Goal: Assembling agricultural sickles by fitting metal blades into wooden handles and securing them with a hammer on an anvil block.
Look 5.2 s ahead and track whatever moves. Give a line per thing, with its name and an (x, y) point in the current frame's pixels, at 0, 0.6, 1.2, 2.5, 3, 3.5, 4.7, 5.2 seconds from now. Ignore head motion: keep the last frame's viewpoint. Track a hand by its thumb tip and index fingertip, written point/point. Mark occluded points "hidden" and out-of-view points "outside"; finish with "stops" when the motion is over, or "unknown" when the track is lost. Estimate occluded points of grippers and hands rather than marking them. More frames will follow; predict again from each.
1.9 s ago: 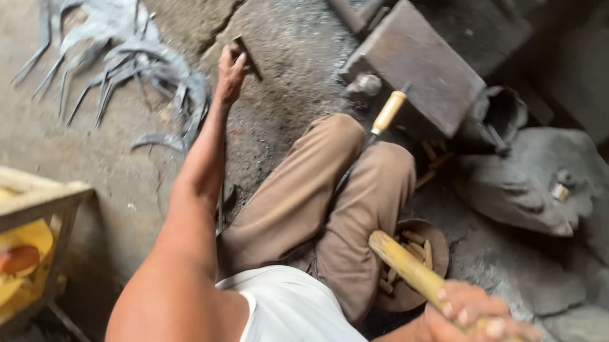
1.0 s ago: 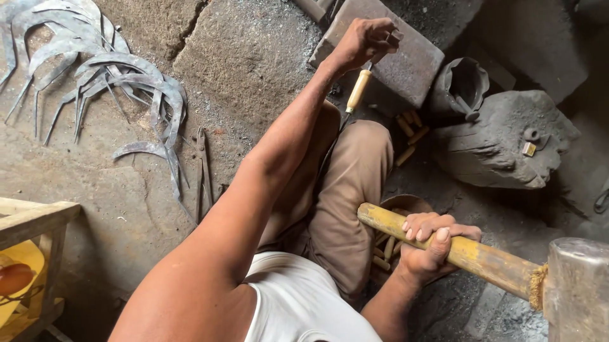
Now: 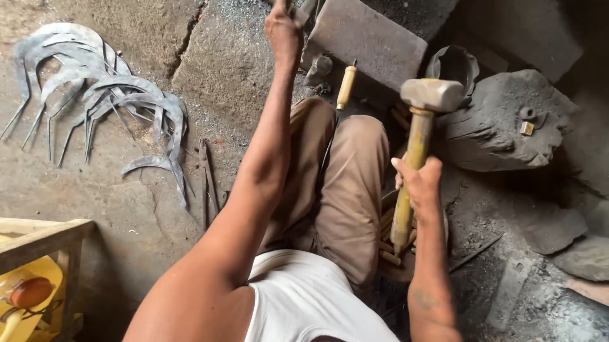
hammer with yellow wooden handle: (416, 152) (501, 112) (380, 74) (432, 120) (385, 85) (379, 82) (390, 82) (490, 58)
sickle with wooden handle: (337, 119) (340, 90) (340, 85) (336, 83) (332, 108) (326, 104) (361, 78) (353, 86)
short metal punch bar: (304, 11) (239, 23) stops
left hand: (304, 3)/outside (359, 68)/(345, 67) (358, 70)/(344, 65) (359, 66)/(348, 62) (361, 70)/(355, 87) (352, 60)/(346, 82) (353, 116)/(339, 84) (347, 90)/(352, 110)
right hand: (392, 160)/(400, 163) (501, 140)/(452, 129) (379, 68)/(372, 93) (443, 111)/(418, 125) (405, 53)/(393, 76) (374, 65)/(372, 87) (376, 79)/(377, 81) (474, 49)/(500, 53)

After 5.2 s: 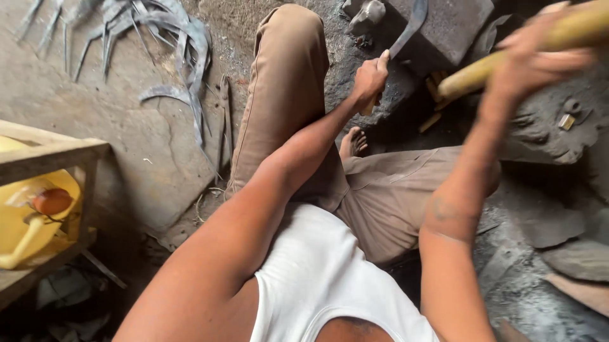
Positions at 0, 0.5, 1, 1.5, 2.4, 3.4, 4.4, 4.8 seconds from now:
hammer with yellow wooden handle: (566, 30) (508, 18) (422, 30) (405, 37) (423, 26) (439, 18) (583, 45) (467, 40)
sickle with wooden handle: (403, 38) (411, 66) (395, 68) outside hidden hidden hidden hidden
curved metal sickle blade: (185, 96) (185, 96) (185, 96) (185, 96) (185, 96) (185, 108) (412, 25) (413, 30)
left hand: (386, 50)/(386, 74) (385, 73)/(385, 91) (385, 63)/(377, 91) (371, 9)/(373, 4) (67, 15)/(71, 22) (197, 139)/(196, 146) (387, 50)/(387, 67) (388, 48)/(387, 65)
right hand: (551, 16)/(578, 27) (475, 24)/(502, 24) (405, 45)/(418, 40) (388, 43)/(389, 49) (399, 39)/(410, 39) (416, 28)/(436, 21) (505, 64)/(514, 67) (438, 58)/(453, 56)

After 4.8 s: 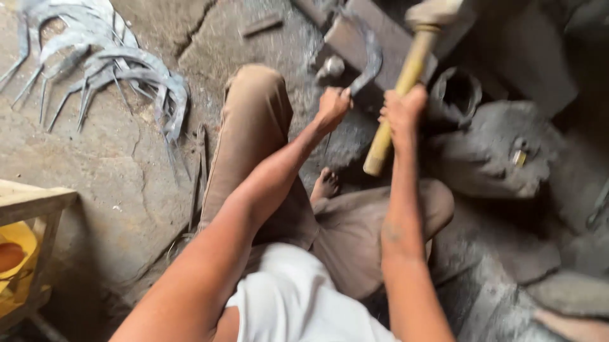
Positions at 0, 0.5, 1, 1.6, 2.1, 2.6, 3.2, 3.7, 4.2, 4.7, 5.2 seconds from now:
hammer with yellow wooden handle: (409, 76) (388, 85) (541, 71) (462, 71) (421, 79) (391, 87) (384, 115) (398, 91) (405, 83) (375, 84) (434, 75)
curved metal sickle blade: (369, 72) (362, 75) (369, 68) (359, 59) (344, 52) (351, 19) (360, 62) (334, 55) (326, 64) (318, 65) (333, 85)
left hand: (349, 87)/(351, 101) (345, 89)/(350, 102) (372, 110)/(360, 111) (359, 98)/(351, 113) (350, 92)/(342, 107) (337, 76)/(341, 73) (345, 82)/(352, 61) (324, 63)/(330, 75) (321, 71)/(326, 84) (316, 73)/(320, 85) (330, 91)/(328, 90)
right hand: (388, 91)/(400, 89) (373, 107)/(382, 105) (468, 86)/(486, 87) (425, 84)/(433, 94) (396, 96)/(407, 98) (373, 87)/(378, 97) (373, 82)/(371, 83) (383, 85)/(396, 95) (380, 86)/(384, 90) (356, 92)/(366, 91) (439, 71)/(417, 82)

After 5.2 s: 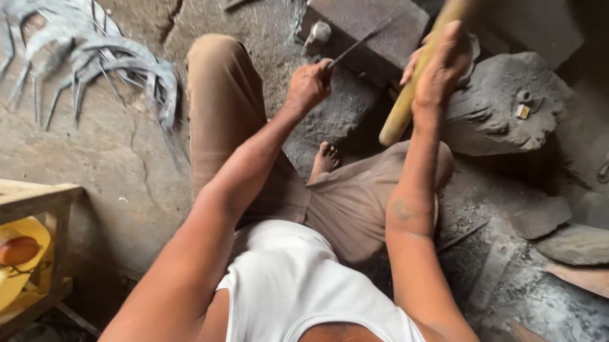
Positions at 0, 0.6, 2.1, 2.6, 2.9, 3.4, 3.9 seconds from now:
hammer with yellow wooden handle: (440, 38) (416, 51) (411, 100) stops
curved metal sickle blade: (335, 62) (307, 52) (301, 54) (285, 63) (304, 58) (371, 176) (380, 187)
light wooden handle: hidden hidden hidden (384, 216) (389, 220) (511, 208) (537, 171)
left hand: (332, 68)/(330, 67) (309, 55)/(312, 63) (297, 55)/(307, 68) (279, 52)/(293, 58) (290, 66)/(307, 79) (340, 177)/(339, 188) (354, 189)/(348, 199)
right hand: (450, 30)/(426, 45) (431, 31)/(421, 48) unknown

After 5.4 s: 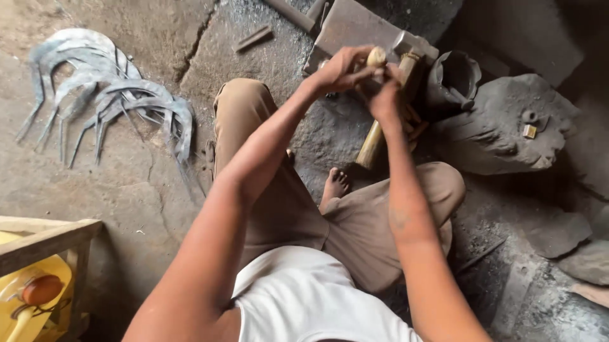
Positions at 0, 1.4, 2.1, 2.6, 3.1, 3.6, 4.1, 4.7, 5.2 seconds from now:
hammer with yellow wooden handle: (392, 95) (408, 130) (476, 152) (416, 101) (535, 217) (493, 253) (499, 248) (516, 230) (510, 227)
short metal punch bar: (253, 39) (253, 39) (253, 39) (253, 39) (253, 39) (253, 39) (259, 9) (404, 30) (401, 36)
curved metal sickle blade: (360, 84) (301, 74) (337, 119) (337, 130) (336, 141) (352, 135) stops
light wooden handle: (375, 60) (354, 59) (372, 66) (368, 72) (352, 75) (368, 89) stops
left hand: (383, 72)/(385, 53) (379, 56)/(366, 65) (376, 70)/(368, 76) (371, 80)/(361, 87) (362, 79)/(355, 86) (311, 43)/(311, 40) (262, 25)/(263, 21) (403, 48)/(397, 40) (401, 52)/(392, 47)
right hand: (360, 81)/(373, 66) (386, 115)/(396, 113) (475, 162)/(453, 149) (428, 86)/(411, 93) (502, 183)/(506, 187) (474, 223)/(478, 230) (470, 213)/(480, 218) (480, 201)/(488, 206) (456, 198)/(468, 201)

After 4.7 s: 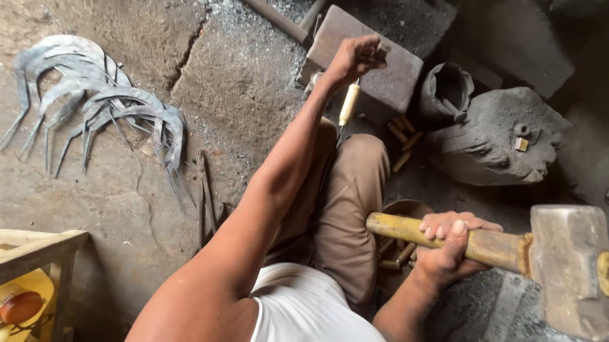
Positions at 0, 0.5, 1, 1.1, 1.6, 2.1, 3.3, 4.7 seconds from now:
hammer with yellow wooden handle: (495, 247) (490, 244) (543, 249) (569, 234) (412, 138) (483, 161) (452, 118) (397, 159)
short metal punch bar: (380, 51) (379, 56) (378, 61) (378, 63) (347, 46) (243, 53) stops
light wooden handle: (349, 104) (349, 104) (349, 104) (349, 104) (349, 104) (360, 92) (355, 94) (346, 78)
left hand: (384, 62)/(378, 55) (383, 66)/(374, 60) (382, 71)/(374, 63) (382, 73)/(380, 64) (338, 40)/(346, 42) (357, 105)/(353, 103) (373, 87)/(362, 96) (363, 80)/(360, 77)
right hand: (457, 221)/(465, 226) (435, 217)/(447, 219) (492, 213)/(501, 213) (563, 208)/(553, 205) (389, 154)/(395, 157) (486, 174)/(449, 172) (457, 126)/(427, 133) (394, 136)/(390, 155)

